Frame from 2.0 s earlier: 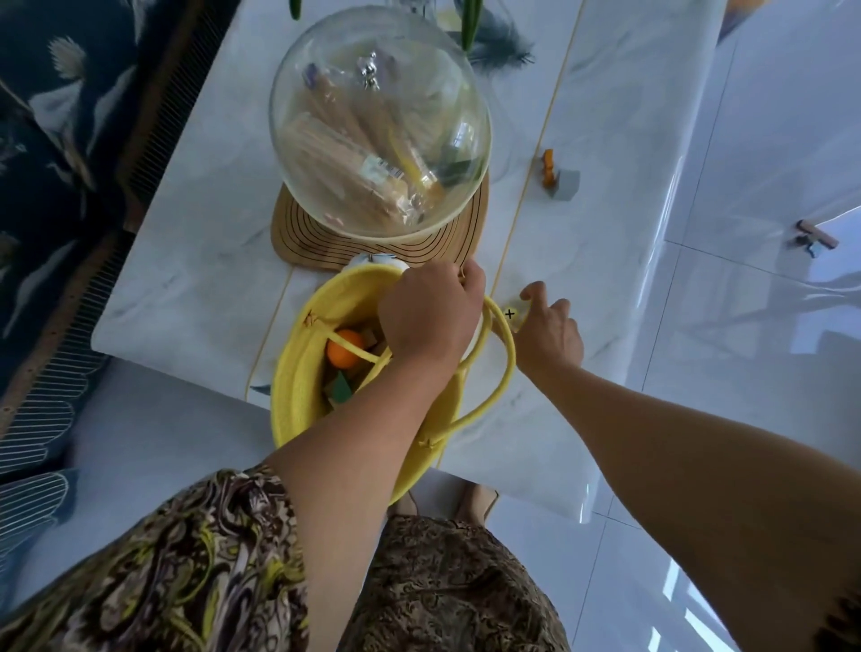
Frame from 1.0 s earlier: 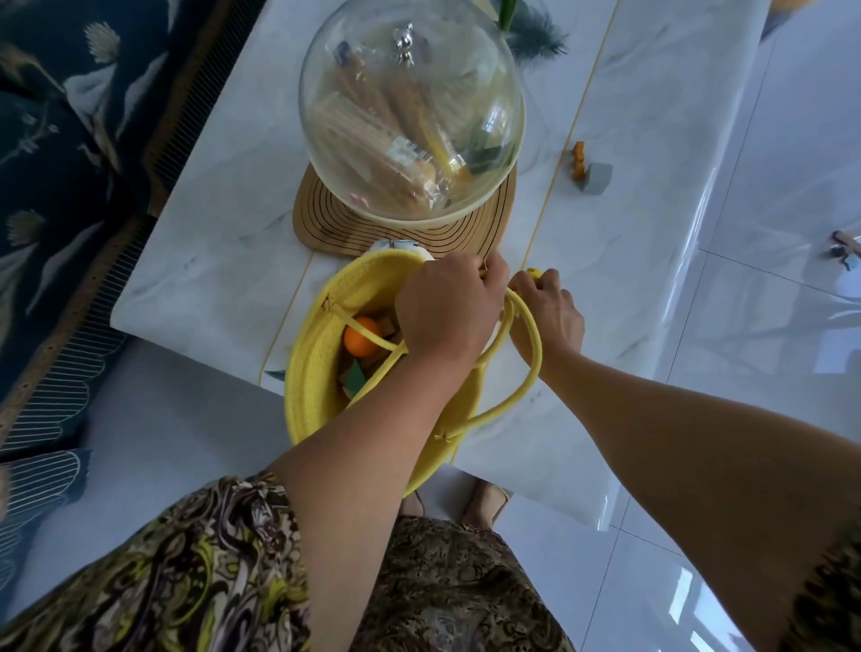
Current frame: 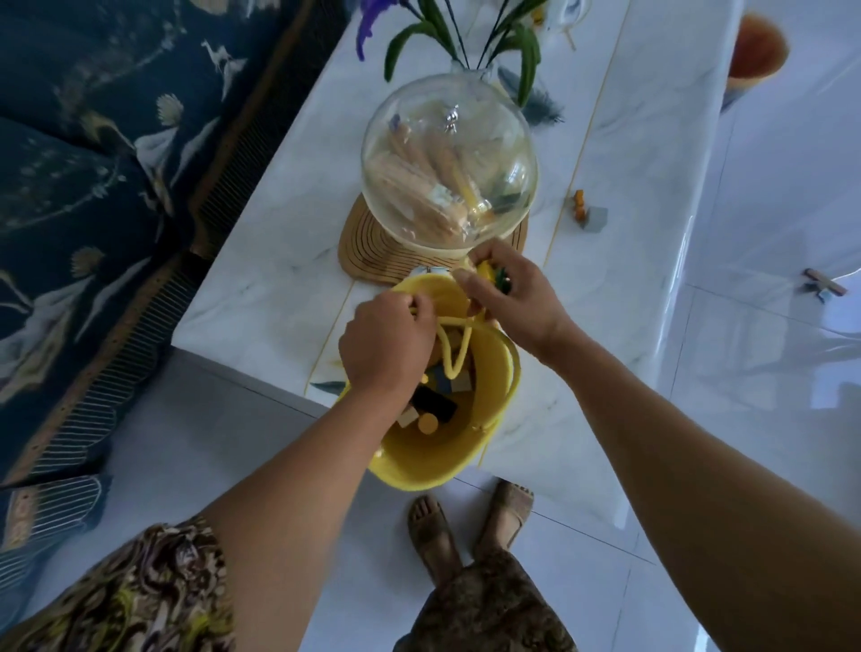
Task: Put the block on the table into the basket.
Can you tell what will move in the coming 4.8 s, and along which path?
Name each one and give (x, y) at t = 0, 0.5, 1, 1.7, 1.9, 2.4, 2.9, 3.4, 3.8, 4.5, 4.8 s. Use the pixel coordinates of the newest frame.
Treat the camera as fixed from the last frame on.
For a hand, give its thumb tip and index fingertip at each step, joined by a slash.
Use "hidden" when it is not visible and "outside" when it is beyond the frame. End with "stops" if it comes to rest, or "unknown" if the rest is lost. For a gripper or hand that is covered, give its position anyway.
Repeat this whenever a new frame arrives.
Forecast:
yellow woven basket: (430, 390) (423, 393) (434, 380) (453, 353) (458, 350) (452, 368) (446, 395) (444, 403) (448, 409) (771, 504) outside
orange and gray blocks: (588, 212) (588, 212) (588, 212) (588, 212) (575, 206) (570, 264) (542, 289) (497, 341) hidden hidden hidden
left hand: (416, 280)/(416, 324) (406, 296)/(404, 342) (505, 242)/(491, 286) (534, 230)/(524, 262) (534, 226)/(526, 259) (533, 240)/(518, 279) (487, 265)/(472, 311) (461, 285)/(453, 330) (514, 313)/(499, 367) outside outside
right hand: (456, 270)/(468, 274) (433, 301)/(435, 311) (546, 253)/(543, 256) (568, 242)/(569, 211) (581, 239)/(572, 216) (566, 278)/(562, 268) (543, 282)/(535, 278) (496, 303)/(481, 338) (544, 329)/(512, 361) outside/(821, 470) outside

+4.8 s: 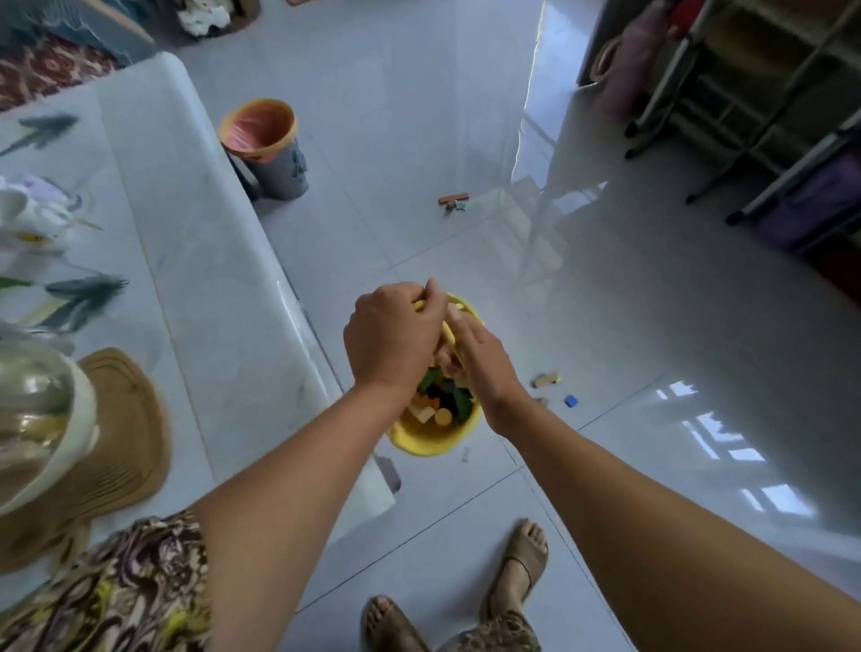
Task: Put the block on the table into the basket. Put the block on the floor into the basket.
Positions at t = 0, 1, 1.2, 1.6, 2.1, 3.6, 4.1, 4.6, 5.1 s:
yellow woven basket: (433, 387) (563, 319) (554, 316) (531, 333) (520, 346) (523, 346) (522, 347) stops
blue cube block: (570, 401) (570, 401) (570, 401) (570, 401) (571, 398) (570, 360) hidden hidden hidden
wooden cube block: (541, 401) (541, 401) (541, 401) (541, 401) (541, 401) (570, 349) hidden hidden hidden
left hand: (431, 276)/(416, 327) (568, 290)/(555, 310) (558, 297)/(547, 313) (558, 328)/(550, 342) (565, 341)/(556, 356) (543, 343)/(539, 358) (532, 343)/(529, 357) (546, 341)/(541, 355) (543, 343)/(540, 356)
right hand: (449, 307)/(431, 335) (604, 359)/(598, 353) (593, 363)/(595, 352) (577, 388)/(579, 373) (575, 399)/(579, 389) (563, 348)/(571, 349) (556, 337)/(555, 340) (554, 383)/(549, 369) (559, 383)/(555, 378)

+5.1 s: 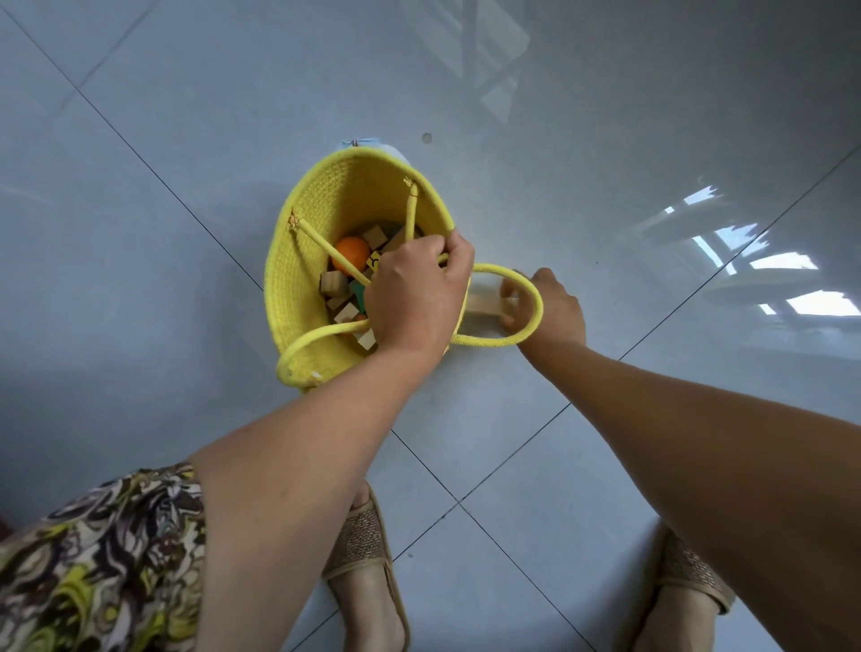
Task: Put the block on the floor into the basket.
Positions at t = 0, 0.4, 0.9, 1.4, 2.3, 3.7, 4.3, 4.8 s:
yellow woven basket: (359, 266) (352, 264) (212, 235) hidden outside outside outside outside
long wooden block with small yellow block: (488, 304) (540, 137) hidden hidden hidden hidden hidden hidden
left hand: (449, 229)/(442, 280) (409, 248)/(388, 319) (218, 136)/(148, 248) unknown
right hand: (520, 311)/(511, 299) (519, 262)/(533, 247) (299, 181)/(310, 186) outside outside outside outside outside

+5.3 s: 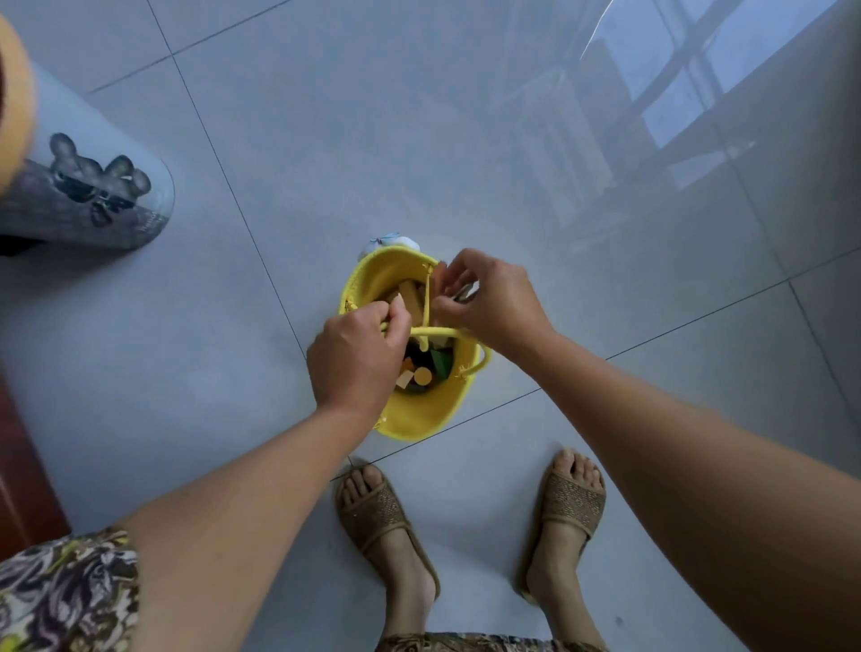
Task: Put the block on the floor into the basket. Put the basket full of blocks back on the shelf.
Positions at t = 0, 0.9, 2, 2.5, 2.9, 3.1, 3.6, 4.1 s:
yellow woven basket: (408, 344) (408, 338) (404, 337) (265, 477) hidden hidden hidden hidden
long orange block with small blocks: (443, 285) hidden hidden (318, 535) hidden hidden hidden hidden
left hand: (396, 295)/(383, 342) (464, 260)/(450, 296) (404, 301)/(381, 360) (282, 309)/(207, 499) unknown
right hand: (429, 284)/(445, 287) (473, 342)/(485, 326) (462, 328)/(457, 330) (348, 499)/(314, 323) unknown

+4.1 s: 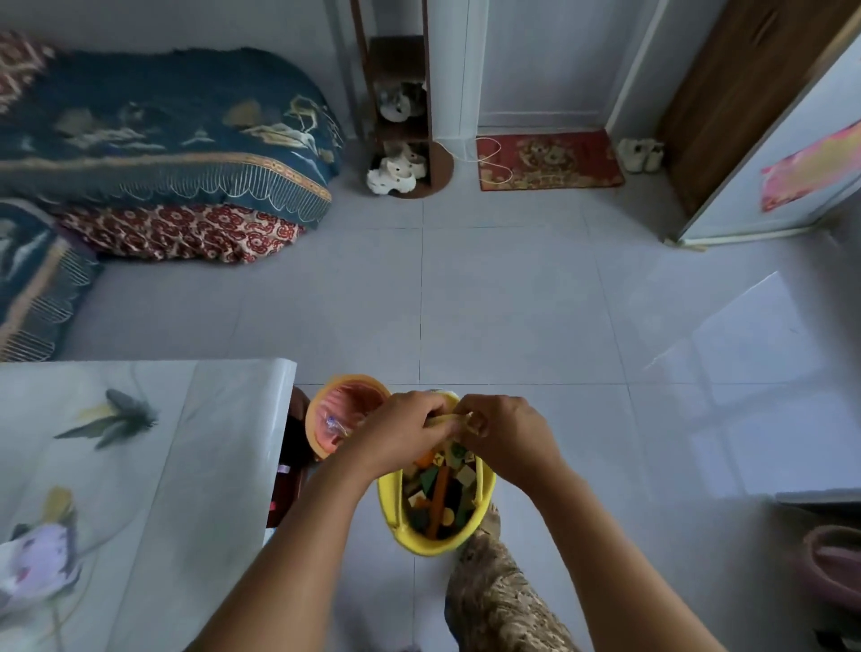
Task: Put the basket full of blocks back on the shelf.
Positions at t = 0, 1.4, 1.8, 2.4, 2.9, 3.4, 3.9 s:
yellow woven basket: (437, 481) (402, 67) (393, 49) (347, 6) outside outside outside
long orange block with small blocks: (437, 500) (403, 73) (388, 54) (339, 14) outside hidden hidden
left hand: (463, 421)/(446, 433) (392, 59)/(392, 54) (357, 69)/(358, 79) (316, 47)/(318, 54) (325, 12)/(328, 22) outside/(364, 7) outside/(372, 4)
right hand: (452, 425)/(451, 412) (402, 53)/(413, 45) (390, 35)/(399, 36) outside outside outside outside

